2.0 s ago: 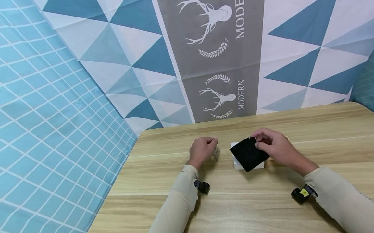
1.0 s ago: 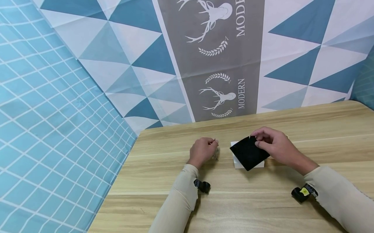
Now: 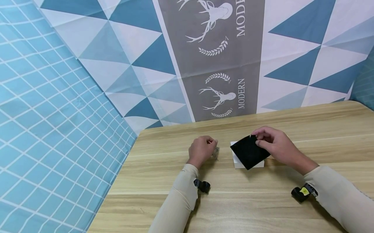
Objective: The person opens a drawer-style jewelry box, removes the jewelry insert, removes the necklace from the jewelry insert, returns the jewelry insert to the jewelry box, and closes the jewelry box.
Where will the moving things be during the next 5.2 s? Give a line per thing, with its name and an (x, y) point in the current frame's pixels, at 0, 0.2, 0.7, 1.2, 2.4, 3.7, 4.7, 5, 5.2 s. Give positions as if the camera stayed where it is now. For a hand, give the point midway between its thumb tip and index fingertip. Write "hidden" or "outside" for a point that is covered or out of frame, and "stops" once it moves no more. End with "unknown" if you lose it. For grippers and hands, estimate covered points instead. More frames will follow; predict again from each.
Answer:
black velvet jewelry insert: (250, 152) (250, 152) (251, 150) (253, 145) (261, 138) (266, 136) (272, 135) stops
right hand: (253, 139) (253, 138) (254, 137) (258, 133) (267, 128) (275, 125) (280, 123) stops

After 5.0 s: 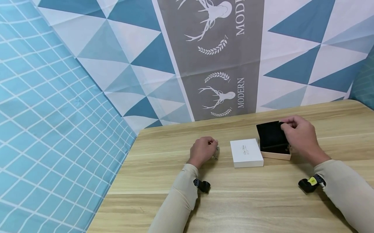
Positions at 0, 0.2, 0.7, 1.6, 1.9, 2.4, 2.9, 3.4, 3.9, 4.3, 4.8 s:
black velvet jewelry insert: (273, 135) (274, 135) (274, 136) (275, 138) (275, 138) (275, 139) (275, 140) (276, 140) (279, 140) (277, 141) (276, 141)
right hand: (281, 123) (282, 123) (283, 124) (284, 128) (284, 128) (285, 130) (287, 132) (288, 132) (290, 131) (287, 131) (285, 131)

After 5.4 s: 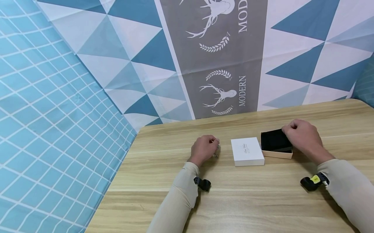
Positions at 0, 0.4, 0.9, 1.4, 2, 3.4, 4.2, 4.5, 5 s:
right hand: (285, 131) (284, 131) (283, 131) (282, 131) (282, 131) (282, 135) (280, 136) (279, 136) (276, 137)

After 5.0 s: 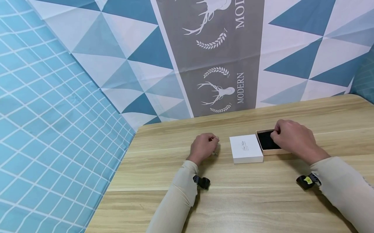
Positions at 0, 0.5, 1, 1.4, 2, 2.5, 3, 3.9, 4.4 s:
left hand: (216, 140) (218, 140) (224, 141) (230, 142) (235, 146) (235, 148) stops
right hand: (275, 134) (271, 135) (269, 137) (269, 137) (268, 139) (268, 139) (271, 136) (279, 132) (284, 138)

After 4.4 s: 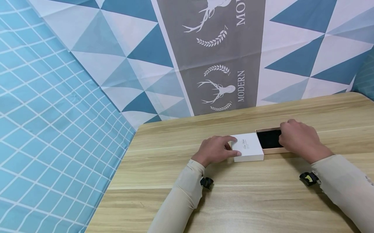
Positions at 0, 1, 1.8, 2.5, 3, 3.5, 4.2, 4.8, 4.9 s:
right hand: (285, 137) (285, 137) (285, 138) (280, 136) (279, 136) stops

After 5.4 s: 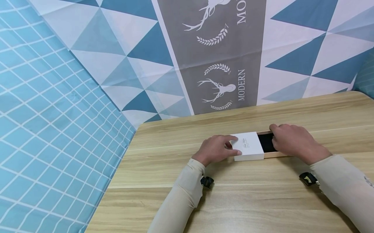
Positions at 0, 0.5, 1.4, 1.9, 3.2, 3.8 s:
right hand: (275, 136) (272, 136) (270, 136) (269, 135) (267, 135) (266, 136)

